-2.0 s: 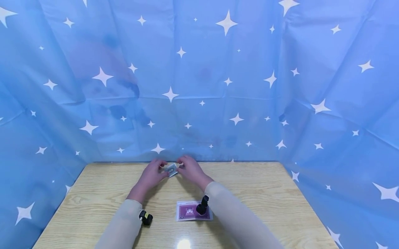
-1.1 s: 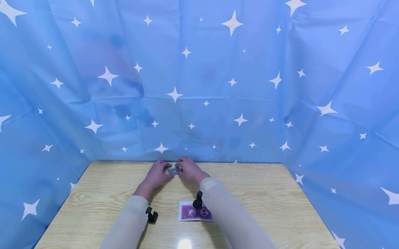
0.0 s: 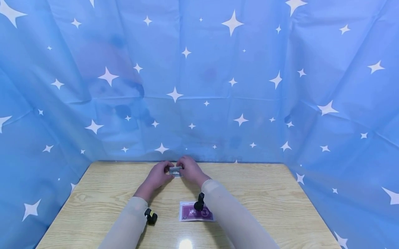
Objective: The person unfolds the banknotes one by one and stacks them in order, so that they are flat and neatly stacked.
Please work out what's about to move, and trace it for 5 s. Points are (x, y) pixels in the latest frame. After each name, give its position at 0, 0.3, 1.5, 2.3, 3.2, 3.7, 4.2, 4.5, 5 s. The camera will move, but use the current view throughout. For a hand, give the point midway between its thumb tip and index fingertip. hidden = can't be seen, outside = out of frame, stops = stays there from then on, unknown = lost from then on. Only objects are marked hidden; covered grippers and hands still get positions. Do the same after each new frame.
green banknote: (176, 172) (174, 171) (186, 181) (197, 197) (201, 203) (203, 203) (203, 203) (201, 202) (199, 204)
left hand: (178, 172) (176, 170) (188, 180) (199, 195) (203, 201) stops
right hand: (183, 169) (182, 167) (193, 177) (204, 192) (208, 198) (210, 197) (212, 196) stops

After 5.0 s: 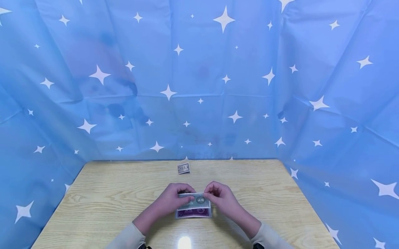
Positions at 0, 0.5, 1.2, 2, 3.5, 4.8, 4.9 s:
green banknote: (195, 201) (196, 202) (196, 203) (194, 209) stops
left hand: (200, 197) (197, 196) (194, 198) (192, 205) (190, 205) (185, 179) (184, 177)
right hand: (209, 195) (211, 196) (211, 198) (208, 203) (207, 205) (204, 178) (203, 176)

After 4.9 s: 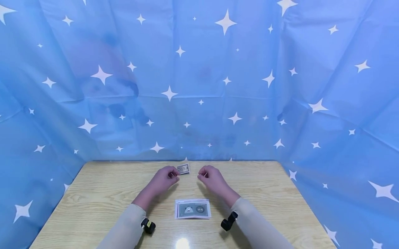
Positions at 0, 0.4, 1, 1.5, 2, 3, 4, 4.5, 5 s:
tan banknote: (183, 169) (183, 169) (184, 168) (182, 169) (183, 169) (184, 170) (191, 183) (194, 188) (195, 189)
left hand: (184, 178) (184, 169) (185, 167) (185, 169) (186, 169) (186, 168) (192, 180) (195, 186) (197, 187)
right hand: (203, 177) (197, 168) (191, 166) (190, 169) (190, 169) (193, 167) (199, 179) (202, 185) (204, 185)

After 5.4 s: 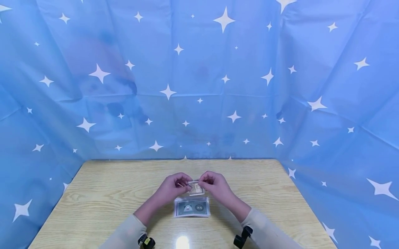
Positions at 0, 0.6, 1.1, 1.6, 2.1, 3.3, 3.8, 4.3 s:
tan banknote: (196, 188) (197, 188) (193, 189) (191, 190) (192, 196) (193, 207) stops
left hand: (196, 186) (198, 185) (197, 186) (197, 186) (193, 191) (191, 202) stops
right hand: (204, 184) (205, 183) (206, 184) (206, 185) (208, 191) (208, 202) stops

